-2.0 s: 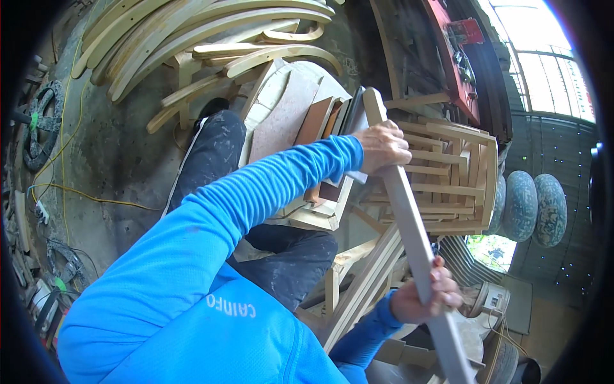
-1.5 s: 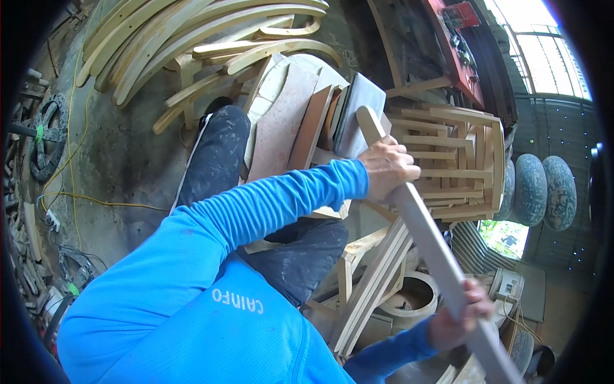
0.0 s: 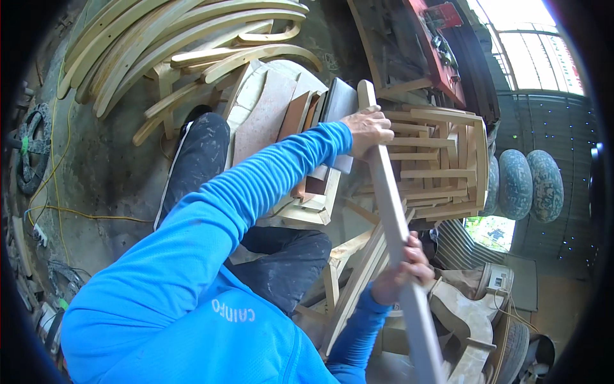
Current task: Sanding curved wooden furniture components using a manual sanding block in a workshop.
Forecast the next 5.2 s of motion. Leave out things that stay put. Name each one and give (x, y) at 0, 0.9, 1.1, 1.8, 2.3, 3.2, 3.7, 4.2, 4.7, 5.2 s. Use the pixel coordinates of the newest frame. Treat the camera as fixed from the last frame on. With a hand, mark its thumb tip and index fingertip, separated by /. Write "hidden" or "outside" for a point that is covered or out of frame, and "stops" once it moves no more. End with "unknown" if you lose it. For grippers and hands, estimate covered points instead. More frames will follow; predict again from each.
curved wooden rail: (397, 235) (384, 299) (383, 275) (356, 283) (348, 293) (364, 291) (376, 288) (428, 243) (388, 222) (484, 204)
left hand: (368, 151)/(384, 143) (371, 289)/(374, 281) (368, 306)/(371, 298) (345, 319)/(354, 307) (316, 263)/(320, 227) (320, 262)/(340, 284) (322, 281)/(333, 275) (382, 213)/(428, 194) (372, 147)/(384, 142) (408, 158)/(409, 147)
right hand: (403, 265)/(412, 266) (410, 316)/(411, 313) (400, 317)/(398, 314) (379, 304)/(380, 301) (397, 306)/(402, 293) (406, 299)/(397, 299) (418, 300)/(410, 295) (467, 284)/(469, 271) (387, 265)/(404, 262) (519, 230)/(520, 213)

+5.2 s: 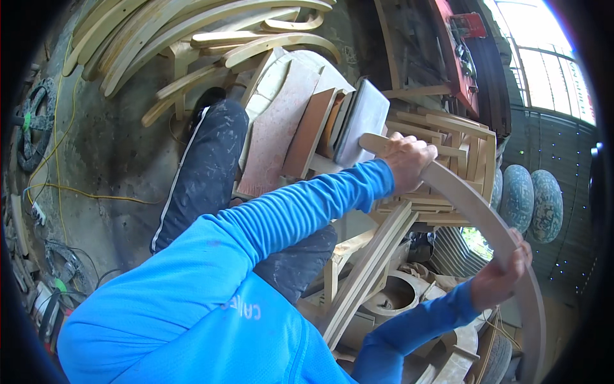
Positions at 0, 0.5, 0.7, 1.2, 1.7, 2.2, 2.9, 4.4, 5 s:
curved wooden rail: (491, 227) (492, 148) (485, 123) (520, 204) (388, 247) (419, 281) (465, 247) (509, 250) (422, 224)
left hand: (425, 170)/(428, 159) (421, 158)/(424, 140) (415, 158)/(413, 138) (459, 164)/(470, 153) (371, 176)/(394, 164) (388, 250)/(398, 203) (418, 227)/(460, 206) (432, 190)/(431, 175) (402, 146)/(416, 138)
right hand: (519, 256)/(522, 240) (545, 139)/(541, 142) (520, 94)/(515, 99) (580, 240)/(581, 220) (381, 277)/(398, 275) (429, 326)/(443, 314) (424, 299)/(425, 294) (453, 323)/(480, 314) (424, 221)/(437, 215)

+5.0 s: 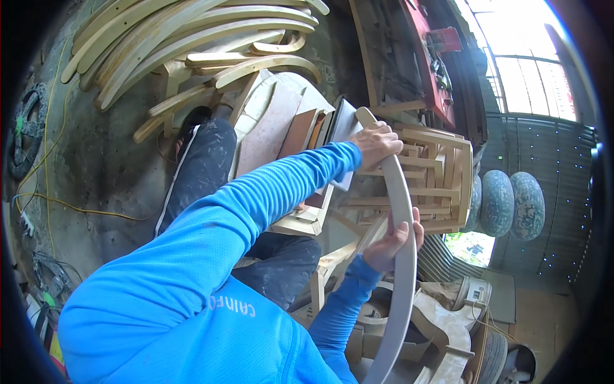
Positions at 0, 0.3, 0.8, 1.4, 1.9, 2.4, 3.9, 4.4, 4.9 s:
curved wooden rail: (404, 230) (463, 225) (464, 158) (466, 231) (365, 257) (392, 277) (386, 258) (432, 281) (461, 294)
left hand: (382, 161)/(396, 152) (398, 169)/(404, 158) (405, 173)/(405, 158) (418, 189)/(424, 180) (354, 219)/(369, 184) (371, 257)/(373, 214) (364, 173)/(378, 169) (372, 254)/(376, 236) (355, 303)/(362, 283)
right hand: (405, 226)/(417, 221) (461, 217)/(467, 206) (493, 139)/(485, 143) (506, 244)/(497, 229) (358, 254)/(371, 251) (391, 294)/(405, 285) (380, 249)/(394, 243) (460, 285)/(454, 272) (424, 301)/(428, 279)

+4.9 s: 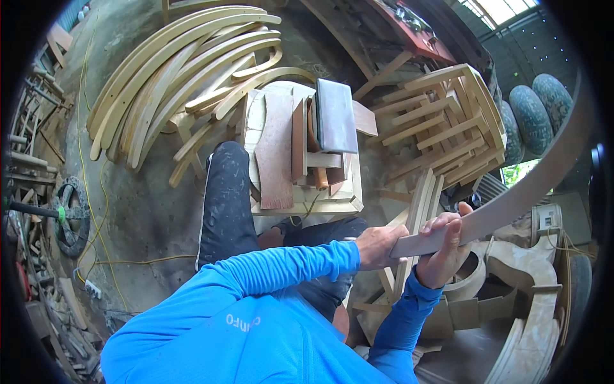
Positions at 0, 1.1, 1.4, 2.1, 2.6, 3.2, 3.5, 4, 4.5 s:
curved wooden rail: (508, 206) (350, 216) (338, 190) (308, 83) (334, 55) (340, 87) (348, 131) (350, 78) (344, 93)
left hand: (404, 261)/(404, 237) (352, 145)/(339, 104) (331, 104)/(323, 74) (304, 48)/(299, 36) (339, 48)/(326, 35) (346, 80)/(334, 54) (356, 135)/(351, 98) (360, 63)/(350, 30) (350, 78)/(340, 47)
right hand: (459, 224)/(461, 201) (341, 328)/(355, 318) (345, 300)/(356, 285) (337, 137)/(347, 117) (335, 73)/(342, 70) (341, 152)/(355, 137) (328, 220)/(346, 206) (342, 141)/(357, 127) (337, 162)/(354, 145)

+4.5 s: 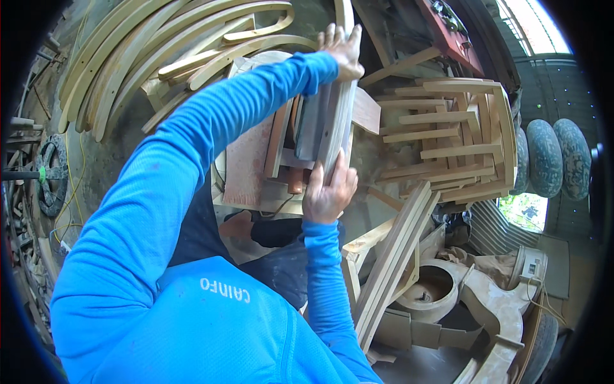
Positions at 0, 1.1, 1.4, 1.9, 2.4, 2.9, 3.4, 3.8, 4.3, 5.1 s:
curved wooden rail: (344, 82) (357, 235) (357, 207) (349, 106) (338, 44) (355, 161) (339, 206) (354, 79) (348, 116) (371, 219)
left hand: (358, 63)/(354, 23) (372, 200)/(377, 143) (374, 158)/(369, 108) (358, 63)/(352, 39) (356, 67)/(352, 43) (343, 225)/(360, 163) (358, 237)/(369, 195) (307, 230)/(312, 184) (318, 196)/(352, 159) (347, 188)/(370, 179)
right hand: (316, 167)/(343, 150) (301, 358)/(317, 354) (307, 355)/(324, 348) (325, 244)/(348, 226) (341, 93)/(361, 80) (324, 301)/(351, 286) (331, 349)/(343, 339) (373, 170)/(377, 158) (366, 237)/(369, 222) (394, 356)/(401, 347)

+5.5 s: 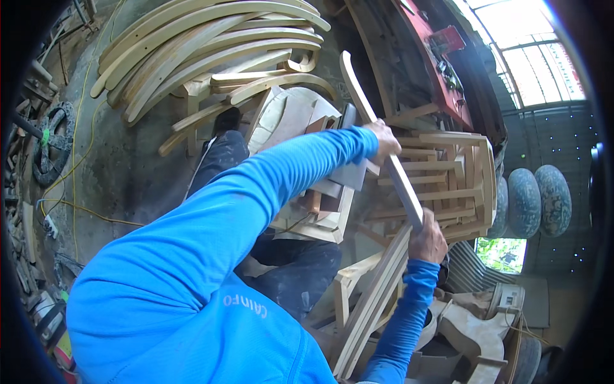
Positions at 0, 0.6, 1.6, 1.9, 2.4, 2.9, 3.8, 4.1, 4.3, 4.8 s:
curved wooden rail: (386, 149) (401, 197) (386, 136) (389, 147) (388, 201) (388, 230) (393, 206) (398, 272) (411, 288) (401, 203)
curved wooden rail: (305, 67) (305, 67) (307, 65) (291, 71) (217, 95) (217, 93) (223, 97) stops
left hand: (378, 162)/(385, 156) (388, 207)/(409, 195) (300, 70)/(296, 67) (262, 64)/(265, 68) (141, 161)/(151, 161) (130, 150)/(146, 157) (345, 205)/(377, 175) (373, 260)/(392, 249) (399, 286)/(409, 273) (376, 216)/(401, 175)
right hand: (420, 227)/(426, 211) (445, 259)/(436, 256) (445, 191)/(450, 184) (414, 183)/(426, 180) (417, 278)/(432, 275) (436, 382)/(446, 374) (421, 278)/(434, 279) outside unknown

